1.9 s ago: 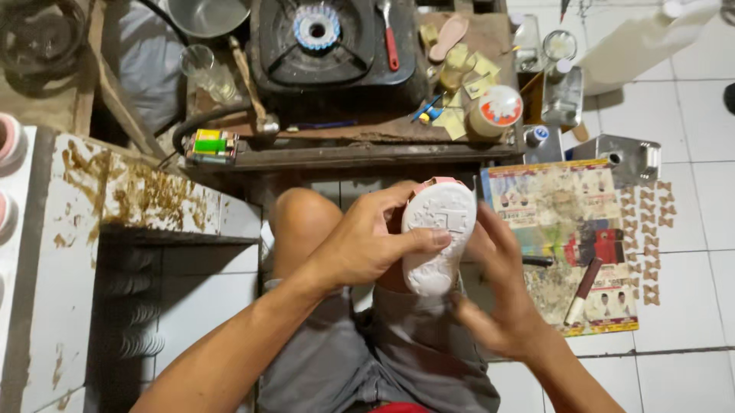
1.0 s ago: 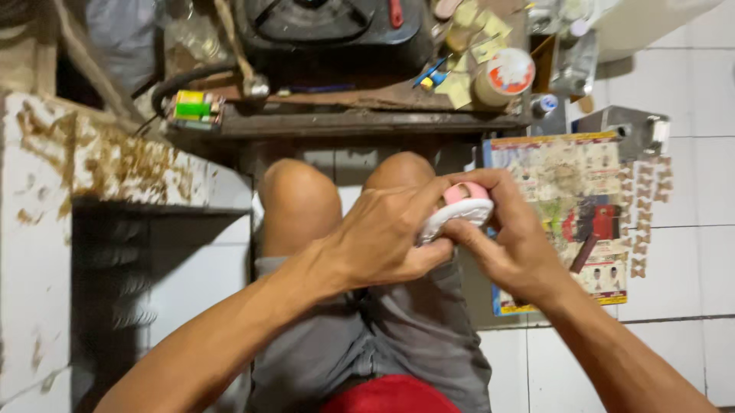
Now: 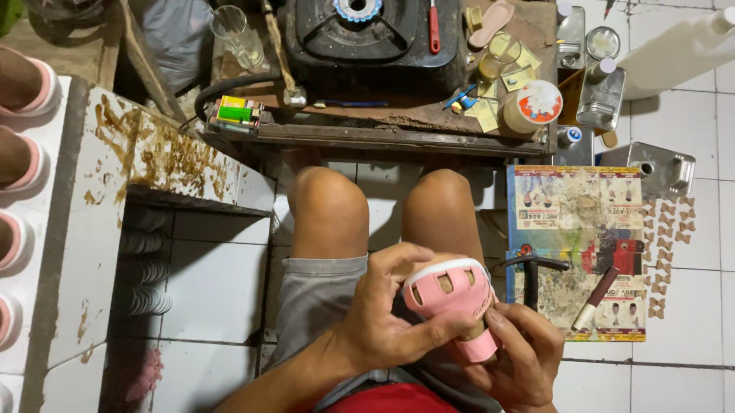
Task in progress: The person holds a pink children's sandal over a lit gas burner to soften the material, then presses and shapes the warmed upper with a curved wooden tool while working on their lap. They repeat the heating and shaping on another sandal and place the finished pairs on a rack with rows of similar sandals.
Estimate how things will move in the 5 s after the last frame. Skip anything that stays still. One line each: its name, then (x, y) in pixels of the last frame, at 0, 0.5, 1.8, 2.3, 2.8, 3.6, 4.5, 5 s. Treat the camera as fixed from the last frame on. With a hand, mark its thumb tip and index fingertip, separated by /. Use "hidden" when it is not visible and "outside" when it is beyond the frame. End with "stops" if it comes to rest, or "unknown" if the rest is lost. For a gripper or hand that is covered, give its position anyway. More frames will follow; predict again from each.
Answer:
pink sandal with white sole: (455, 303) (526, 236) (588, 164) (476, 182) (403, 220) (307, 230) outside outside
left hand: (462, 324)/(427, 256) (512, 277)/(481, 207) (485, 266)/(491, 248) (479, 237)/(444, 169) (401, 233)/(413, 211) (309, 263)/(287, 209) outside outside
right hand: (452, 337)/(493, 312) (534, 256)/(551, 247) (602, 194)/(570, 164) (486, 251)/(501, 212) (475, 246)/(438, 201) (352, 250)/(323, 217) unknown

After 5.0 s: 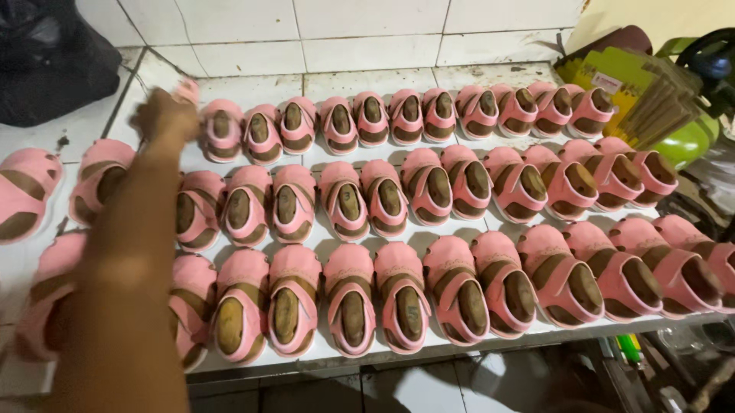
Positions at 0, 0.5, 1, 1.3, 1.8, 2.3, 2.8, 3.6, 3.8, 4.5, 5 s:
pink sandal on wooden last: (184, 98) (354, 137) outside outside outside outside outside outside outside outside outside
white rubber sole: hidden hidden hidden hidden (502, 381) (631, 403) outside outside outside outside outside
left hand: (194, 83)/(158, 84) (364, 179)/(372, 145) outside (512, 401)/(497, 380) (513, 397)/(494, 369) (611, 383)/outside outside outside outside outside outside

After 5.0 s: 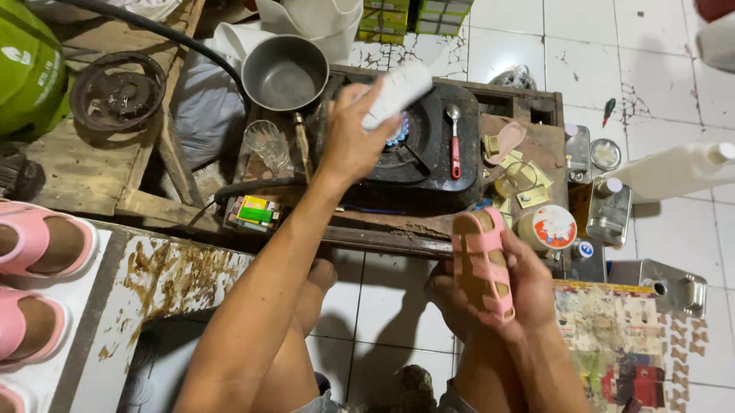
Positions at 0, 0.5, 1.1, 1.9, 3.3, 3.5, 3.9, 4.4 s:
pink sandal on wooden last: (483, 265) (378, 80) (393, 111) (364, 66) (453, 378) (441, 400) (430, 395) outside
white rubber sole: (397, 94) (377, 290) (379, 289) (363, 270) (404, 375) (397, 382) (389, 381) (394, 390)
left hand: (393, 116)/(372, 75) (376, 274)/(393, 264) (377, 274)/(397, 260) (342, 247)/(376, 233) (372, 360)/(405, 299) (375, 377)/(404, 312) (364, 372)/(397, 315) outside/(399, 353)
right hand: (507, 229)/(471, 224) (365, 72)/(380, 56) (378, 99)/(395, 94) (355, 63)/(372, 57) (428, 410)/(491, 338) outside/(480, 349) outside/(465, 344) outside/(460, 394)

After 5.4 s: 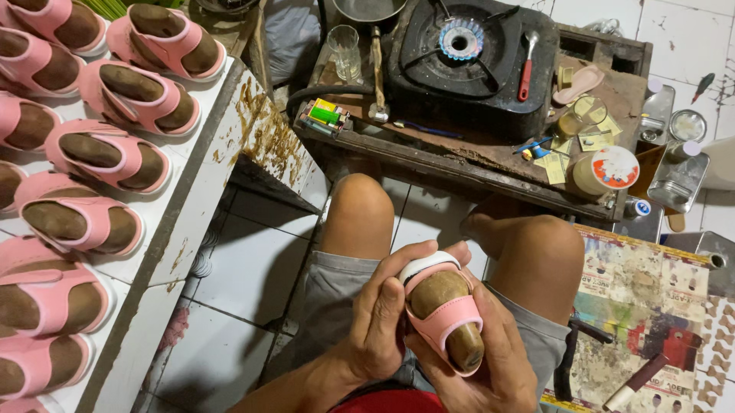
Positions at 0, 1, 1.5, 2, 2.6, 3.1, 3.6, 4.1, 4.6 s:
pink sandal on wooden last: (444, 313) (453, 323) (453, 347) (501, 398) (433, 398) (428, 401) (428, 330) (485, 205) (474, 206)
white rubber sole: (425, 267) (426, 281) (427, 314) (478, 356) (435, 346) (430, 354) (457, 314) (480, 225) (468, 224)
left hand: (391, 281)/(433, 247) (391, 298)/(433, 262) (395, 283)/(429, 279) (428, 400)/(466, 337) (406, 352)/(432, 352) (399, 362)/(425, 367) (427, 317)/(433, 266) (479, 245)/(489, 190) (481, 229)/(475, 197)
right hand: (407, 341)/(475, 290) (479, 323)/(459, 288) (436, 366)/(467, 322) (529, 392)/(532, 339) (443, 398)/(465, 357) (432, 399)/(457, 364) (439, 386)/(432, 330) (498, 241)/(522, 208) (491, 244)/(511, 225)

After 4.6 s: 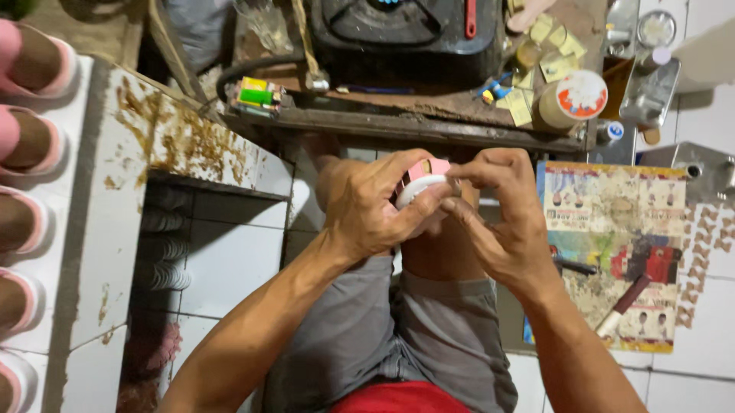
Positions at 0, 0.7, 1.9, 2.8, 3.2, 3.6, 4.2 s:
pink sandal on wooden last: (425, 172) (404, 292) (428, 299) (407, 282) (411, 280) (413, 275) (434, 344)
white rubber sole: (423, 193) (438, 275) (453, 276) (432, 269) (437, 272) (438, 264) (493, 323)
dark curved cobbler's hammer: (570, 265) (570, 265) (557, 272) (525, 285) (528, 317) (525, 338) (567, 319)
left hand: (437, 197)/(424, 162) (391, 270)/(411, 228) (433, 309)/(440, 241) (403, 259)/(422, 234) (394, 251)/(414, 227) (383, 235)/(405, 216) (424, 303)/(446, 301)
right hand: (452, 209)/(469, 185) (432, 334)/(448, 269) (537, 271)/(544, 254) (471, 291)/(453, 279) (481, 316)/(459, 302) (490, 330)/(464, 309) (552, 317)/(499, 300)

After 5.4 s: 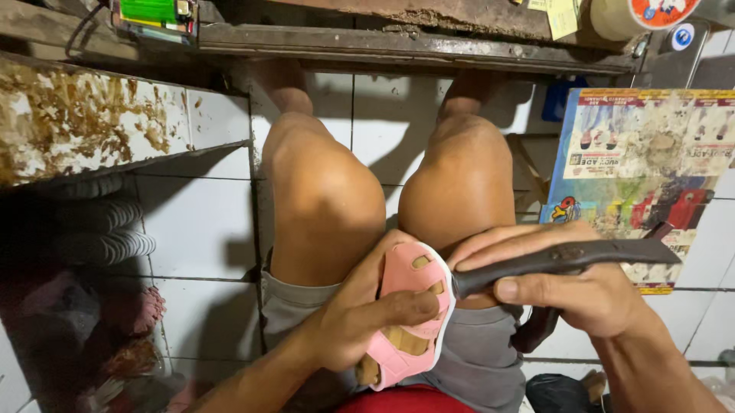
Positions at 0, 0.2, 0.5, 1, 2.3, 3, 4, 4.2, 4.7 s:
pink sandal on wooden last: (407, 315) (405, 313) (407, 305) (410, 304) (410, 295) (417, 295) (442, 308) (453, 316) (438, 372)
white rubber sole: (447, 303) (445, 302) (445, 292) (446, 290) (445, 280) (448, 258) (449, 280) (460, 290) (448, 310)
dark curved cobbler's hammer: (565, 255) (564, 266) (565, 322) (560, 332) (561, 326) (573, 300) (611, 299) (602, 246) (626, 218)
left hand: (430, 299)/(429, 271) (422, 286)/(428, 269) (414, 266)/(430, 267) (421, 255)/(431, 260) (430, 269)/(426, 261) (445, 296)/(430, 263) (465, 333)/(443, 283) (470, 338)/(449, 285) (436, 379)/(408, 272)
right hand: (508, 294)/(471, 271) (503, 300)/(470, 277) (494, 332)/(469, 304) (510, 344)/(476, 319) (492, 315)/(474, 282) (509, 301)/(484, 270) (532, 322)/(495, 298) (517, 304)/(484, 282) (555, 258)/(503, 242)

